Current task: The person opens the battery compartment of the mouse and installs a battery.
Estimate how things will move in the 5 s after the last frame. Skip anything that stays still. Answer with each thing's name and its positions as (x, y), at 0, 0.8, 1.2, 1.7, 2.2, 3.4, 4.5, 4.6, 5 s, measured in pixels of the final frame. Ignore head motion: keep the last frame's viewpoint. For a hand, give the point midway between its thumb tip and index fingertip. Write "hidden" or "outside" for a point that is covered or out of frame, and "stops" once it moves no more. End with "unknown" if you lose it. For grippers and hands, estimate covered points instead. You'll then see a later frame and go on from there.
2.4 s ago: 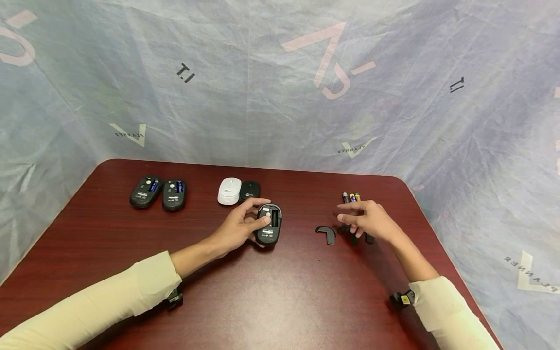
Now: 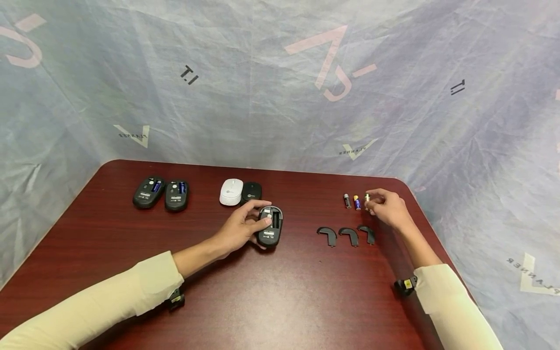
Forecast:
green and gold battery: (367, 201) (326, 209) (304, 212) (285, 210) (281, 212) (279, 219) (275, 221) (275, 220) (274, 216)
right hand: (367, 198) (328, 205) (305, 208) (286, 207) (280, 208) (281, 206) (274, 211) stops

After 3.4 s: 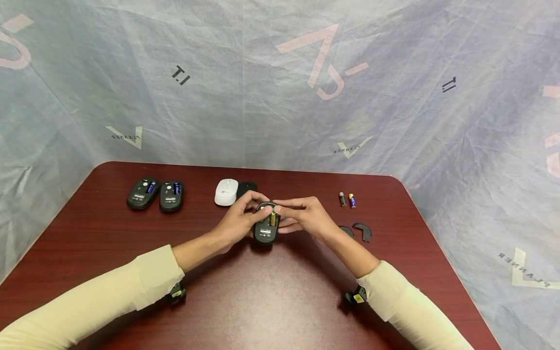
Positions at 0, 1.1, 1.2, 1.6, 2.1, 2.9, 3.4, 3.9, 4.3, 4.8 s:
black mouse with gray trim: (266, 224) (263, 226) (263, 226) (262, 223) (251, 222) (223, 221) (207, 216) (201, 215) (198, 213) (197, 210)
green and gold battery: (273, 218) (270, 220) (269, 219) (268, 216) (257, 216) (230, 215) (214, 212) (208, 209) (205, 207) (203, 203)
left hand: (270, 204) (267, 209) (267, 208) (262, 209) (250, 210) (220, 210) (205, 204) (197, 201) (193, 198) (189, 196)
right hand: (275, 205) (269, 210) (269, 209) (269, 206) (260, 208) (234, 221) (217, 220) (210, 217) (206, 215) (203, 211)

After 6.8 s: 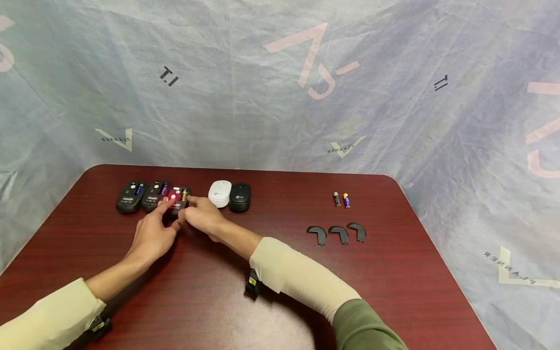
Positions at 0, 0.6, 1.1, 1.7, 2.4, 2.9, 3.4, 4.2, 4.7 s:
black wireless mouse: (240, 196) (240, 196) (240, 196) (240, 196) (241, 198) (252, 199) (268, 201) stops
left hand: (177, 209) (177, 201) (198, 198) (227, 203) (238, 208) (250, 210) (264, 211) (269, 205) (268, 205)
right hand: (183, 207) (191, 209) (217, 208) (245, 199) (246, 204) (258, 208) (274, 209) (281, 201) (278, 205)

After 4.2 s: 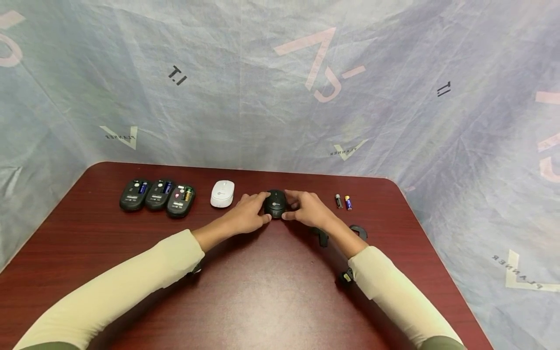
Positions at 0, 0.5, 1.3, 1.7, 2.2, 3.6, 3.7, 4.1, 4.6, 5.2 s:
black wireless mouse: (276, 203) (275, 203) (275, 195) (274, 200) (271, 211) (268, 211) stops
curved black battery cover: hidden hidden hidden hidden (274, 196) (270, 196) (271, 196) (269, 192) (271, 186) (288, 187)
left hand: (272, 206) (270, 206) (273, 191) (272, 193) (271, 195) (270, 198) stops
right hand: (284, 202) (281, 206) (281, 194) (281, 195) (277, 199) (271, 198) (271, 198) (271, 194) (273, 187) (290, 187)

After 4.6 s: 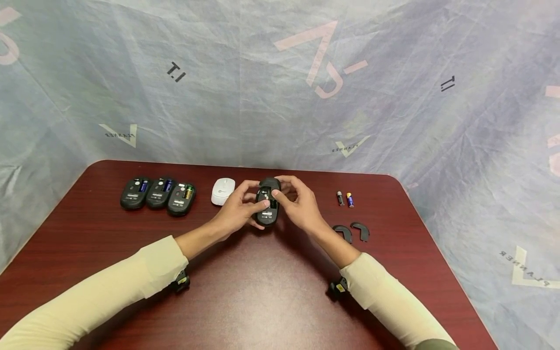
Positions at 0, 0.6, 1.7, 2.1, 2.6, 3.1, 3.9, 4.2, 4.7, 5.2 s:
blue and yellow battery: (350, 199) (350, 199) (350, 199) (350, 199) (350, 199) (350, 199) (350, 200) (354, 198) (353, 197) (338, 198)
curved black battery cover: (272, 184) (289, 185) (297, 228) stops
right hand: (274, 185) (291, 185) (300, 229) (300, 229) (320, 212) (346, 195) (348, 197) (351, 194) (350, 189) (336, 192)

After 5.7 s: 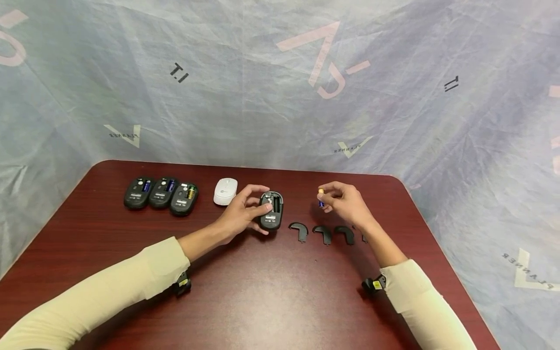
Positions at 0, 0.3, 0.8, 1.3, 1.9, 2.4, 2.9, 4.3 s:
black wireless mouse: (271, 210) (272, 211) (272, 211) (272, 211) (270, 212) (267, 213) (266, 217) (256, 221)
blue and yellow battery: (321, 198) (308, 198) (288, 195) (278, 200) (276, 207) (273, 207) (272, 211) (263, 213)
left hand: (270, 198) (271, 199) (271, 199) (270, 199) (271, 199) (270, 196) (269, 200) (257, 207)
right hand: (320, 193) (306, 191) (285, 189) (275, 192) (274, 201) (277, 197) (275, 202) (262, 206)

